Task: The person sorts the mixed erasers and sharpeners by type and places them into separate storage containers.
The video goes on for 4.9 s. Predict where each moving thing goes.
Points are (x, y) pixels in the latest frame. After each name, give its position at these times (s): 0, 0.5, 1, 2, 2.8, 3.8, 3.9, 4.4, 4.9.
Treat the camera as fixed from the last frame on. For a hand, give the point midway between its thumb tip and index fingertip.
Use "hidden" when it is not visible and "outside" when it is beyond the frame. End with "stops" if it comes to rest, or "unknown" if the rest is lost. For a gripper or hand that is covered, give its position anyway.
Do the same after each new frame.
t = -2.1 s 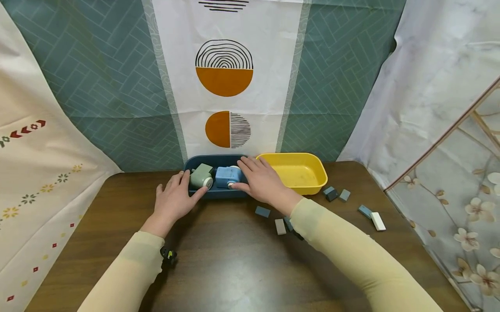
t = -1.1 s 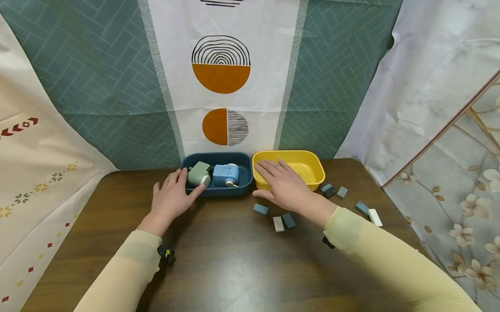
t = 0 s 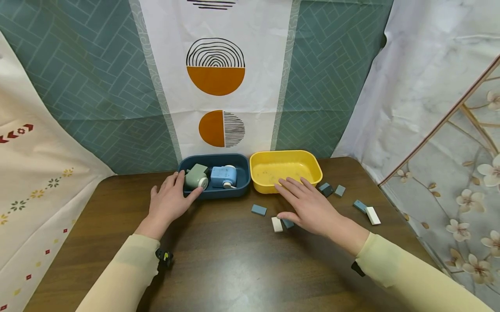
gray-blue eraser: (287, 223) (287, 223) (287, 223) (287, 223) (287, 223) (289, 220) (289, 220) (289, 216) (288, 208)
right hand: (275, 202) (281, 211) (284, 217) (286, 222) (287, 221) (287, 221) (288, 221) (288, 217) (287, 211)

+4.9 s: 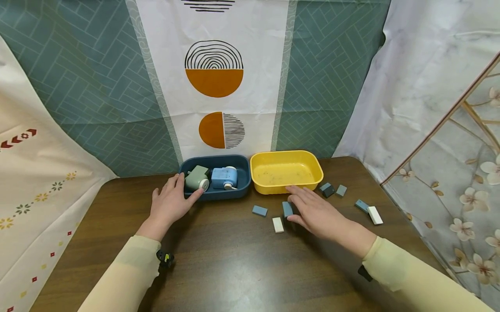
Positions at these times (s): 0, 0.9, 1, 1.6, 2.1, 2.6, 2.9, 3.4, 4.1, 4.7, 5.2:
gray-blue eraser: (287, 209) (282, 188) (281, 185) (277, 175) (275, 169) (273, 167) (272, 166) (273, 165) (276, 178) stops
right hand: (287, 211) (282, 190) (280, 187) (277, 176) (275, 170) (272, 168) (272, 168) (272, 167) (270, 164) (271, 166) (269, 171)

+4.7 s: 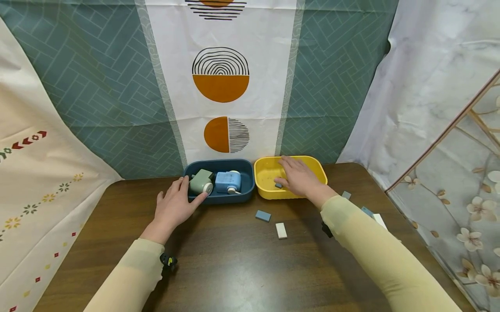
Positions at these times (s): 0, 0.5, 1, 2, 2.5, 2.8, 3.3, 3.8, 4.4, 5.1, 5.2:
right hand: (275, 171) (274, 175) (272, 187) (275, 209) (276, 220) (276, 226) (277, 230) stops

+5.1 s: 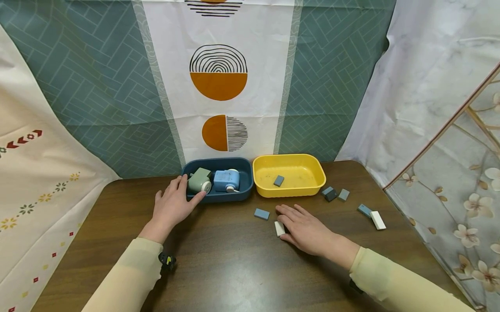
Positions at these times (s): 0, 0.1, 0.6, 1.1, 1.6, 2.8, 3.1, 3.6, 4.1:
white eraser: (280, 228) (280, 228) (280, 227) (284, 222) (290, 212) (296, 175) (295, 173) stops
right hand: (278, 229) (278, 229) (278, 228) (283, 223) (288, 213) (295, 177) (294, 175) (291, 175) (290, 175)

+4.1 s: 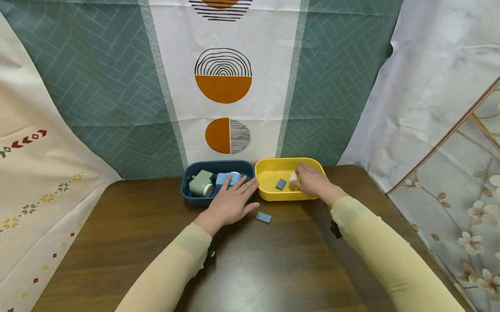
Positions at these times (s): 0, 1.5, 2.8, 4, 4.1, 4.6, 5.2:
right hand: (292, 179) (290, 174) (284, 199) (267, 220) (266, 220) stops

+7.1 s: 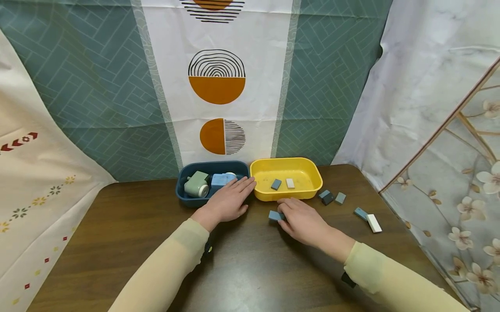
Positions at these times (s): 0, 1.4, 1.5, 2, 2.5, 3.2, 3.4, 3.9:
blue eraser: (276, 216) (299, 183) (299, 182) (302, 177) (300, 176) stops
right hand: (276, 218) (301, 186) (301, 185) (304, 180) (303, 178) (303, 175) stops

